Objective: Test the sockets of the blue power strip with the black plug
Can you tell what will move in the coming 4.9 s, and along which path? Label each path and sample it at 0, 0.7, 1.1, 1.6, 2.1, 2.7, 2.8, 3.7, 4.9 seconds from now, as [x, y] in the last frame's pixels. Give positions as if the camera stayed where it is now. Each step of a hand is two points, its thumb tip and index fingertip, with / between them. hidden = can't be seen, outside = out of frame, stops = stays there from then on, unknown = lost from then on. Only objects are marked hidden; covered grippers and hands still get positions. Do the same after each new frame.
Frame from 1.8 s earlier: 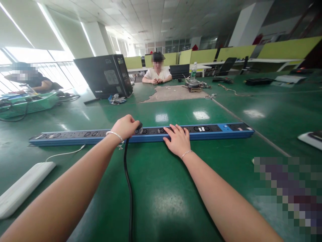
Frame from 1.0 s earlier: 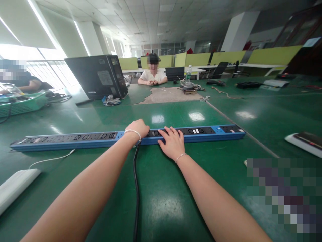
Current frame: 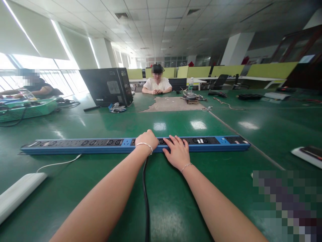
left hand: [154, 138]/[151, 137] [145, 146]/[144, 138] stops
right hand: [165, 149]/[164, 140] [167, 148]/[165, 140] [152, 146]/[152, 137] [150, 146]/[153, 136] [152, 146]/[154, 135] [152, 146]/[155, 136] [152, 146]/[155, 135] [152, 144]/[155, 135] [152, 144]/[154, 138]

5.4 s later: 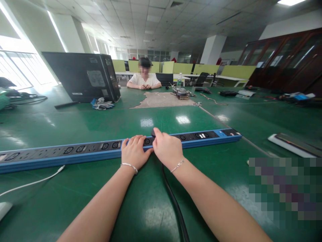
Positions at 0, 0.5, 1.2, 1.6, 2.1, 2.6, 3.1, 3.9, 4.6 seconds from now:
black plug with cable: [154, 133] [200, 130] [192, 135] [192, 136] [193, 135] [194, 136] [192, 136] [192, 136] hidden
right hand: [157, 137]/[155, 128] [203, 134]/[197, 127] [194, 138]/[189, 131] [193, 137]/[190, 130] [192, 137]/[190, 129] [193, 137]/[196, 138] stops

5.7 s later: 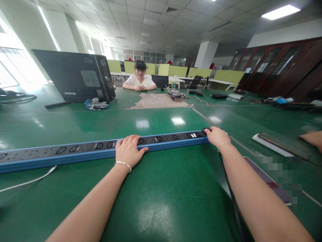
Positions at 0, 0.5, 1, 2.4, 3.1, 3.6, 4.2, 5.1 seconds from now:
black plug with cable: [206, 131] [206, 131] [204, 133] [203, 134] [204, 134] [217, 120] [214, 130] [212, 131]
right hand: [206, 130]/[208, 133] [205, 129]/[209, 133] [201, 130]/[204, 134] [203, 132]/[204, 135] [203, 131]/[209, 140] [213, 119]/[220, 125] [213, 129]/[218, 134] unknown

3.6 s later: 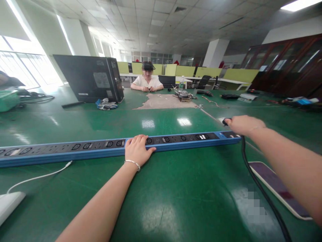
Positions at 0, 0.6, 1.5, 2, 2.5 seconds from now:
black plug with cable: [227, 122] [224, 132] [221, 133] [220, 134] hidden
right hand: [223, 120]/[230, 126] [222, 130]/[227, 135] unknown

